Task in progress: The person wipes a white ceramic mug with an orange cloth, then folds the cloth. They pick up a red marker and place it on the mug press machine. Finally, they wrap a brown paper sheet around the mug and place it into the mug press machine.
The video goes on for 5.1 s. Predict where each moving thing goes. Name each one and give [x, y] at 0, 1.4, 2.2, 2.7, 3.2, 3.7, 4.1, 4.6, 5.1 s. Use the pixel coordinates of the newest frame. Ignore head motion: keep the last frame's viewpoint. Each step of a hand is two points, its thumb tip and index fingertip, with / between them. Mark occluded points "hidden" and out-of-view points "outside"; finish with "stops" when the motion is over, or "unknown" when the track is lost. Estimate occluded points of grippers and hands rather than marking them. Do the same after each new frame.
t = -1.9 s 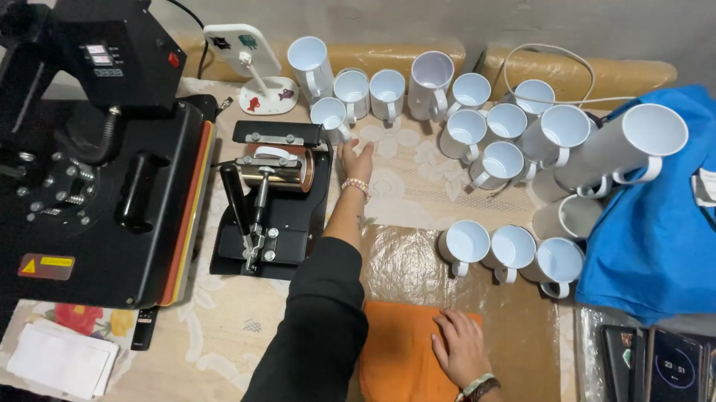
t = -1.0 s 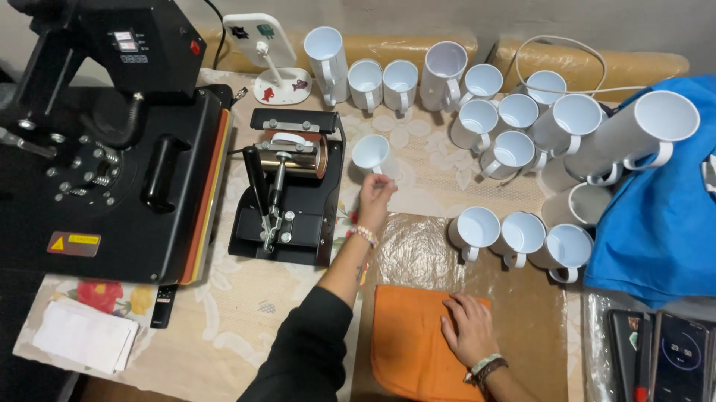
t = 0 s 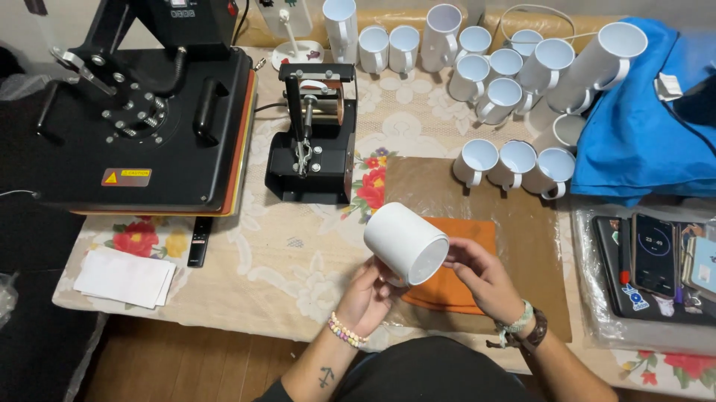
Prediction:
white ceramic mug: [406, 242] [434, 251] [420, 260] [423, 263] [401, 243] [360, 245] [371, 243] [382, 250] [385, 247]
orange cloth: [453, 268] [453, 268] [453, 268] [453, 268] [453, 268] [441, 267] [424, 250] [419, 236] [424, 254]
left hand: [385, 259]/[385, 265] [421, 250]/[426, 219] [395, 258]/[444, 238] [399, 258]/[445, 242] [394, 254]/[395, 217] [377, 264]/[339, 219] [394, 270]/[354, 217] [390, 268]/[366, 226] [389, 264]/[383, 222]
right hand: [455, 264]/[442, 242] [465, 235]/[420, 243] [421, 300]/[443, 240] [428, 290]/[429, 265] [470, 231]/[486, 217] [478, 250]/[489, 253] [417, 248]/[428, 232] [431, 263]/[420, 244] [427, 257]/[418, 224]

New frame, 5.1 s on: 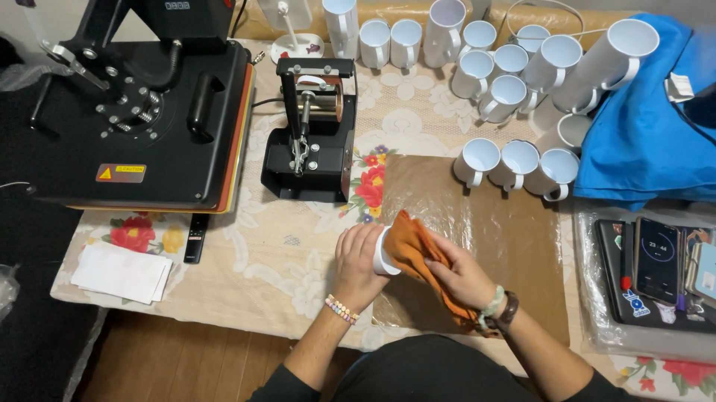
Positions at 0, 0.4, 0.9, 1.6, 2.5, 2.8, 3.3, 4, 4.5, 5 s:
white ceramic mug: [384, 251] [401, 266] [399, 260] [399, 262] [410, 253] [402, 239] [412, 254] [412, 273] [408, 259] [405, 245]
orange cloth: [423, 259] [433, 299] [436, 251] [421, 283] [423, 261] [428, 278] hidden hidden hidden hidden
left hand: [388, 267]/[382, 226] [398, 289]/[411, 242] [410, 289]/[397, 233] [409, 293]/[409, 232] [414, 273]/[424, 226] [397, 250]/[428, 228] [405, 270]/[442, 239] [405, 299]/[436, 250] [403, 280]/[433, 243] [397, 266]/[431, 239]
right hand: [426, 262]/[418, 228] [403, 274]/[405, 268] [453, 267]/[456, 206] [431, 291]/[432, 273] [410, 264]/[418, 257] [408, 250]/[416, 252] [411, 265]/[418, 263] [415, 270]/[416, 275] [402, 269]/[400, 267] [394, 259]/[393, 248]

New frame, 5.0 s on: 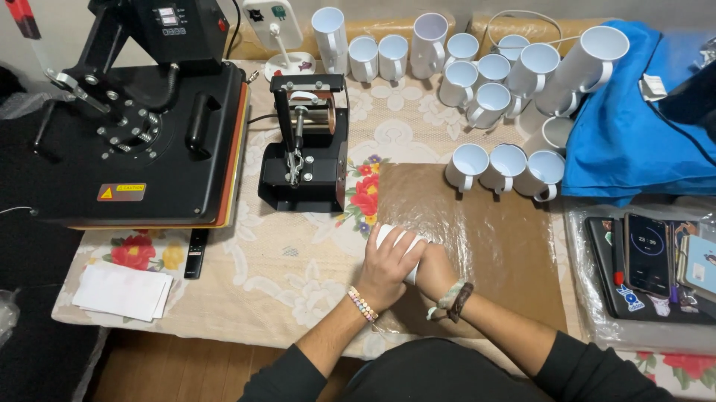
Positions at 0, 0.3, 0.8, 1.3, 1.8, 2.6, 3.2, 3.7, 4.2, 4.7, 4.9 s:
white ceramic mug: [401, 250] [386, 236] [371, 236] [441, 266] [492, 278] [529, 309] [395, 261] [381, 259] [372, 261] [364, 259] [364, 259]
orange cloth: hidden [422, 269] [563, 222] [514, 274] [547, 280] [576, 296] [474, 281] [454, 281] [449, 282] [419, 259] [415, 241]
left hand: [395, 271]/[426, 242] [400, 252]/[405, 228] [397, 255]/[350, 214] [435, 292]/[432, 241] [476, 308]/[471, 253] [517, 329]/[499, 278] [408, 282]/[382, 242] [390, 287]/[378, 239] [385, 276]/[377, 235] [398, 252]/[402, 252] [424, 277]/[428, 274]
right hand: [391, 264]/[390, 253] [399, 255]/[399, 244] [558, 242]/[525, 206] [550, 257]/[499, 242] [544, 272]/[537, 241] [589, 280]/[564, 266] [478, 263]/[465, 245] [462, 262]/[457, 244] [456, 280]/[459, 242] [431, 283]/[469, 225] [433, 284]/[432, 271]

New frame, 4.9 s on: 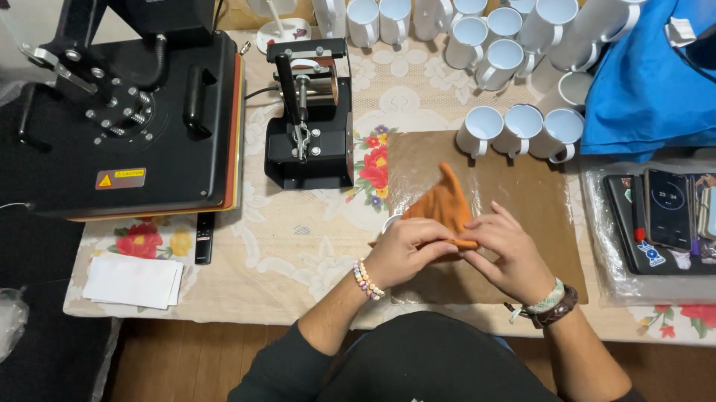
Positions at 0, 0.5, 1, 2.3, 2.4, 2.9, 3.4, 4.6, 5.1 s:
white ceramic mug: [393, 227] [401, 235] [399, 240] [404, 236] [404, 230] [410, 207] [402, 211] [408, 215] [409, 220]
orange cloth: [441, 210] [537, 270] [459, 315] [454, 216] [457, 210] [426, 259] [409, 285] [457, 255] [454, 257]
left hand: [455, 246]/[459, 243] [407, 266]/[386, 213] [411, 265]/[387, 214] [388, 256]/[424, 222] [392, 244]/[426, 219] [402, 230]/[434, 204] [406, 218]/[424, 203] [429, 255]/[387, 183] [416, 248]/[398, 204]
right hand: [460, 253]/[459, 240] [582, 217]/[557, 215] [452, 315]/[436, 298] [411, 244]/[406, 248] [440, 236]/[434, 240] [408, 234]/[400, 235] [409, 228]/[400, 227] [468, 219]/[460, 209] [451, 236]/[459, 216]

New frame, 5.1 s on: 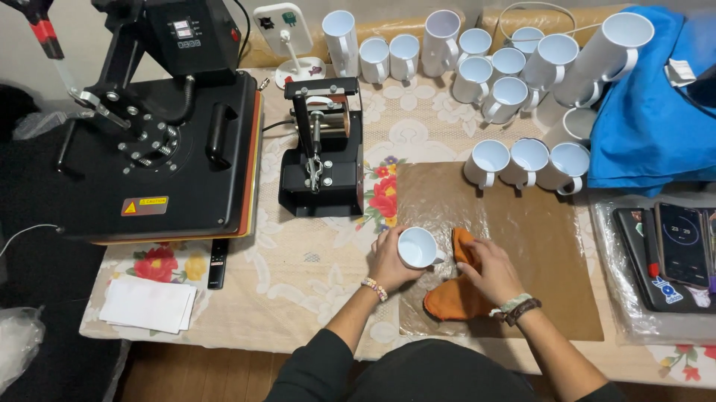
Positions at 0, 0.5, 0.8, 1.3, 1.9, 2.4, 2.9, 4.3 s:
white ceramic mug: [416, 248] [397, 243] [394, 238] stops
orange cloth: [461, 286] [461, 294] [442, 285] [436, 271] [429, 282] [460, 280] [500, 291] [393, 271]
left hand: [424, 276]/[405, 232] [410, 278]/[381, 226] [428, 266]/[429, 246] [420, 253]/[424, 259] [384, 244]/[389, 240] [455, 316]/[459, 278] [523, 316]/[507, 301] [351, 276]/[346, 267]
right hand: [458, 264]/[466, 244] [467, 283]/[477, 264] [463, 290]/[454, 268] [452, 301]/[453, 231] [463, 298]/[474, 311] [460, 316]/[448, 272] [502, 300]/[480, 276] [426, 260]/[423, 250]

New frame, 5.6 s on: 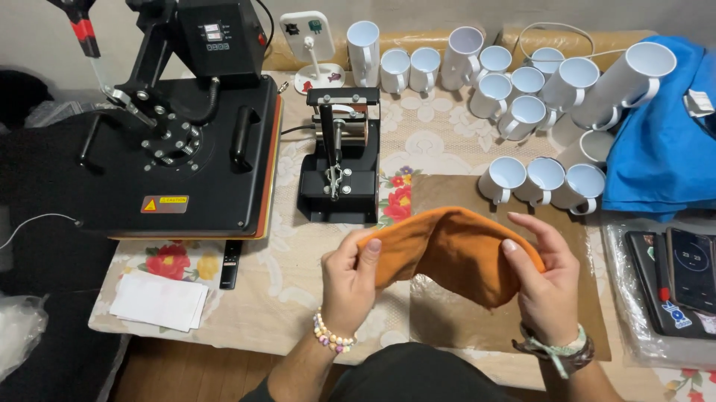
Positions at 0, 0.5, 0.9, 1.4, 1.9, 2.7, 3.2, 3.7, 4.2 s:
orange cloth: [453, 252] [428, 262] [421, 286] [413, 280] [420, 267] [429, 290] stops
left hand: [376, 241]/[385, 236] [411, 274]/[424, 268] [423, 307]/[428, 255] [414, 276]/[417, 262] [415, 279]/[426, 271] [433, 289]/[432, 274] [416, 285]/[425, 265] [443, 304]/[443, 273] [437, 299]/[439, 274]
right hand: [507, 244]/[511, 217] [471, 283]/[444, 285] [430, 289]/[433, 267] [418, 292]/[425, 284] [417, 323]/[426, 267] [454, 303]/[436, 287] [444, 285]/[438, 283] [451, 278]/[449, 285] [446, 287]/[443, 296]

